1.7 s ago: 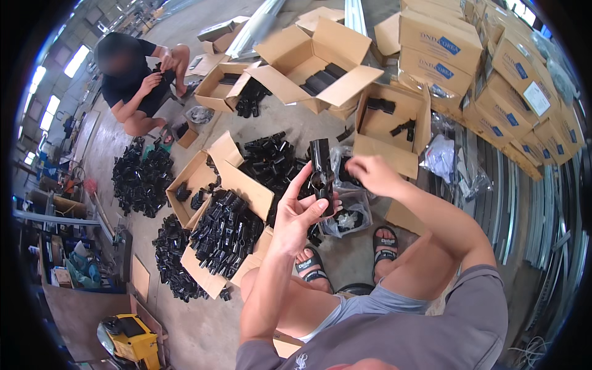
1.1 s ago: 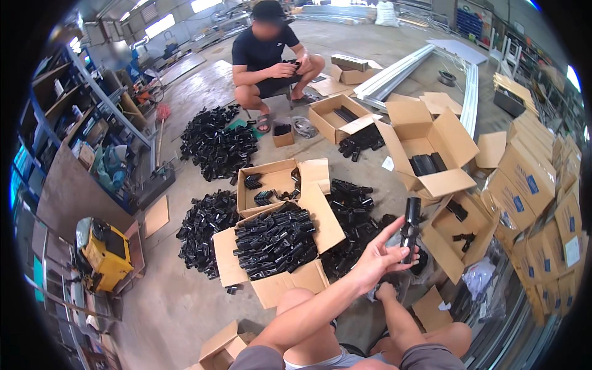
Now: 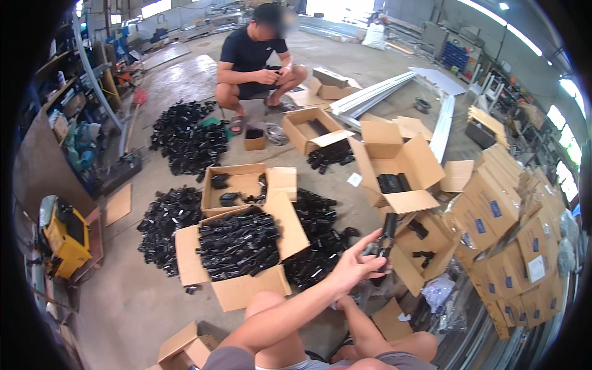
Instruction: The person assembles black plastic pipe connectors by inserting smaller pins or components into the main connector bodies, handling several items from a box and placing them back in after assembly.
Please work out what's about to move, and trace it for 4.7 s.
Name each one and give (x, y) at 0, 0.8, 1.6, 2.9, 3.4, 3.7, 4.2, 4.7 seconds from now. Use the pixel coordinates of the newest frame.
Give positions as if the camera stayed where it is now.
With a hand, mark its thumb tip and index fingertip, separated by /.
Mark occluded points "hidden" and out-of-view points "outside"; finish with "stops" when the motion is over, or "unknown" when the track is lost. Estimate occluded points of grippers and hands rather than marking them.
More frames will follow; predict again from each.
black pipe connector: (386, 242) (375, 239) (388, 254) (388, 260) (389, 260) (389, 262) (368, 253) (356, 255)
small black bolt: hidden (387, 252) (399, 252) (400, 257) (400, 260) (401, 258) hidden hidden
left hand: (384, 260)/(379, 232) (376, 258)/(365, 229) (382, 281)/(380, 247) (380, 286)/(379, 252) (380, 286)/(379, 252) (380, 286)/(382, 252) (350, 273)/(361, 237) (342, 269)/(350, 239)
right hand: (334, 295)/(335, 292) (394, 256)/(391, 250) (400, 259)/(402, 253) (398, 263)/(399, 266) (400, 263)/(401, 263) (403, 259)/(396, 270) (379, 279)/(382, 283) (375, 275)/(374, 276)

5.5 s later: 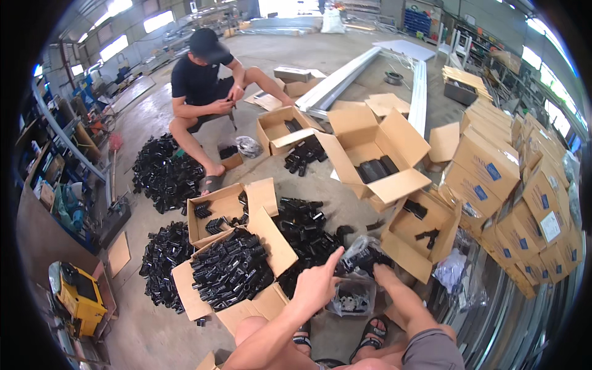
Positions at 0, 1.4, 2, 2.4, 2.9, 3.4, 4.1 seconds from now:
black pipe connector: (352, 262) (354, 287) (351, 249) (345, 245) (340, 237) (353, 252) (363, 252)
left hand: (338, 280)/(340, 248) (352, 302)/(354, 267) (343, 263)/(344, 260) (340, 264)/(342, 259) (340, 258)/(336, 251) (354, 275)/(346, 266) (362, 278)/(352, 268)
right hand: (374, 272)/(377, 269) (361, 296)/(362, 290) (366, 307)/(365, 305) (344, 304)/(345, 300) (358, 285)/(357, 283) (371, 271)/(371, 262) (373, 273)/(376, 266)

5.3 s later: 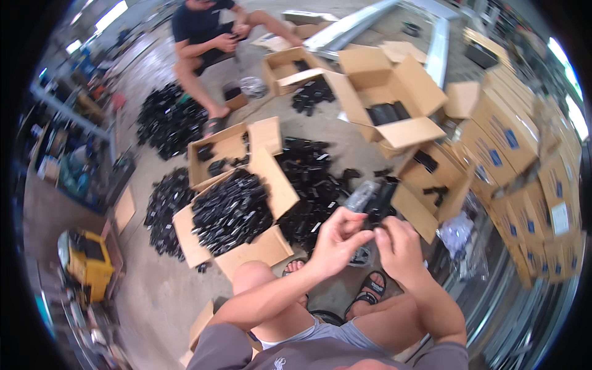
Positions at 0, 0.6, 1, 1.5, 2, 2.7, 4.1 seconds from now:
black pipe connector: (379, 205) (390, 203) (386, 207) (260, 169) hidden hidden hidden
left hand: (370, 232)/(364, 219) (378, 231)/(373, 218) (377, 233)/(371, 219) (253, 160)/(257, 164) (269, 178)/(273, 187) (325, 205)/(317, 193) (346, 297)/(356, 273)
right hand: (378, 231)/(382, 229) (391, 228)/(390, 227) (388, 225)/(388, 228) (377, 234)/(378, 237) (368, 245)/(368, 243) (367, 249)/(367, 246) (361, 253)/(364, 251)

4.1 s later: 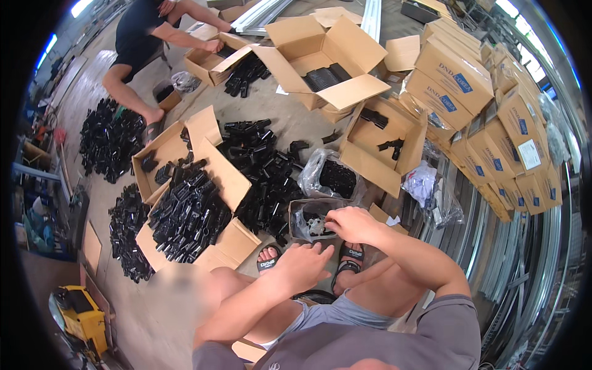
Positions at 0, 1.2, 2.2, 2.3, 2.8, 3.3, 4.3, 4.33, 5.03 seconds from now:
black pipe connector: hidden (303, 151) (329, 164) (338, 180) (326, 200) (326, 192) (332, 196) (333, 197) (337, 202)
left hand: (327, 275)/(329, 247) (336, 254)/(331, 255) (315, 170)/(293, 156) (317, 173)/(330, 185) (311, 193)/(312, 200) (312, 191)/(327, 188) (338, 224)/(341, 213) (338, 224)/(341, 213) (341, 222)/(333, 233)
right hand: (328, 225)/(330, 223) (307, 153)/(305, 143) (329, 173)/(327, 157) (336, 184)/(335, 167) (342, 204)/(334, 183) (344, 199)/(338, 183) (347, 211)/(338, 197) stops

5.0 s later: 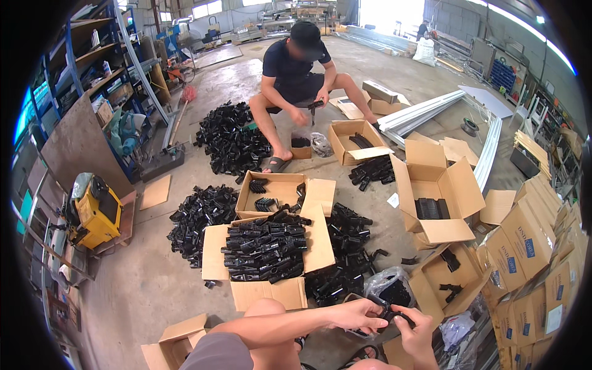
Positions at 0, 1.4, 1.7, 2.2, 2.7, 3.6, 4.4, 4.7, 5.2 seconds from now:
black pipe connector: (388, 311) (384, 309) (381, 310) (381, 311) (352, 298) (367, 312) (377, 308) (378, 303) (367, 302)
small black bolt: hidden hidden hidden hidden hidden hidden hidden (413, 285) (394, 299)
left hand: (388, 323)/(376, 328) (384, 323)/(388, 315) (376, 331)/(378, 317) (378, 332)/(377, 317) (355, 309)/(354, 296) (363, 317)/(363, 305) (367, 312)/(371, 300) (369, 308)/(374, 294) (363, 310)/(368, 297)
right hand: (396, 320)/(396, 307) (388, 318)/(395, 299) (376, 320)/(385, 311) (379, 316)/(388, 310) (387, 300)/(385, 304) (399, 295)/(402, 292) (395, 302)/(396, 298) (414, 291)/(415, 285) (398, 305)/(402, 300)

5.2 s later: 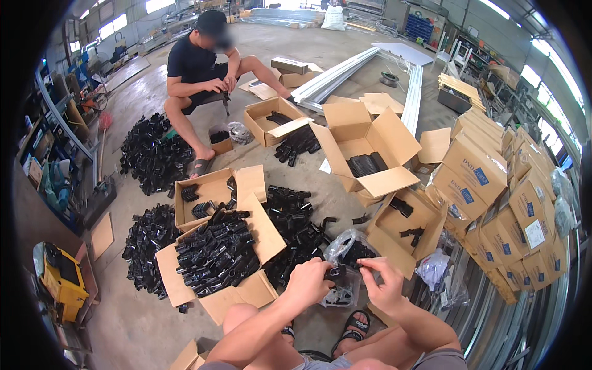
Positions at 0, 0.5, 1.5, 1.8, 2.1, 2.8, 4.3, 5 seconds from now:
black pipe connector: (334, 272) (337, 265) (336, 269) (337, 268) (336, 268) (337, 254) (313, 223) (336, 237)
left hand: (331, 283)/(330, 269) (330, 277)/(329, 262) (333, 278)/(334, 261) (333, 279)/(333, 261) (334, 279)/(333, 262) (340, 267)/(332, 251) (314, 230)/(312, 226) (331, 244)/(326, 236)
right hand: (363, 268)/(364, 263) (359, 271)/(361, 265) (350, 271)/(348, 264) (352, 268)/(348, 262) (352, 271)/(348, 264) (371, 256)/(373, 245) (332, 297)/(332, 294) (364, 245)/(361, 238)

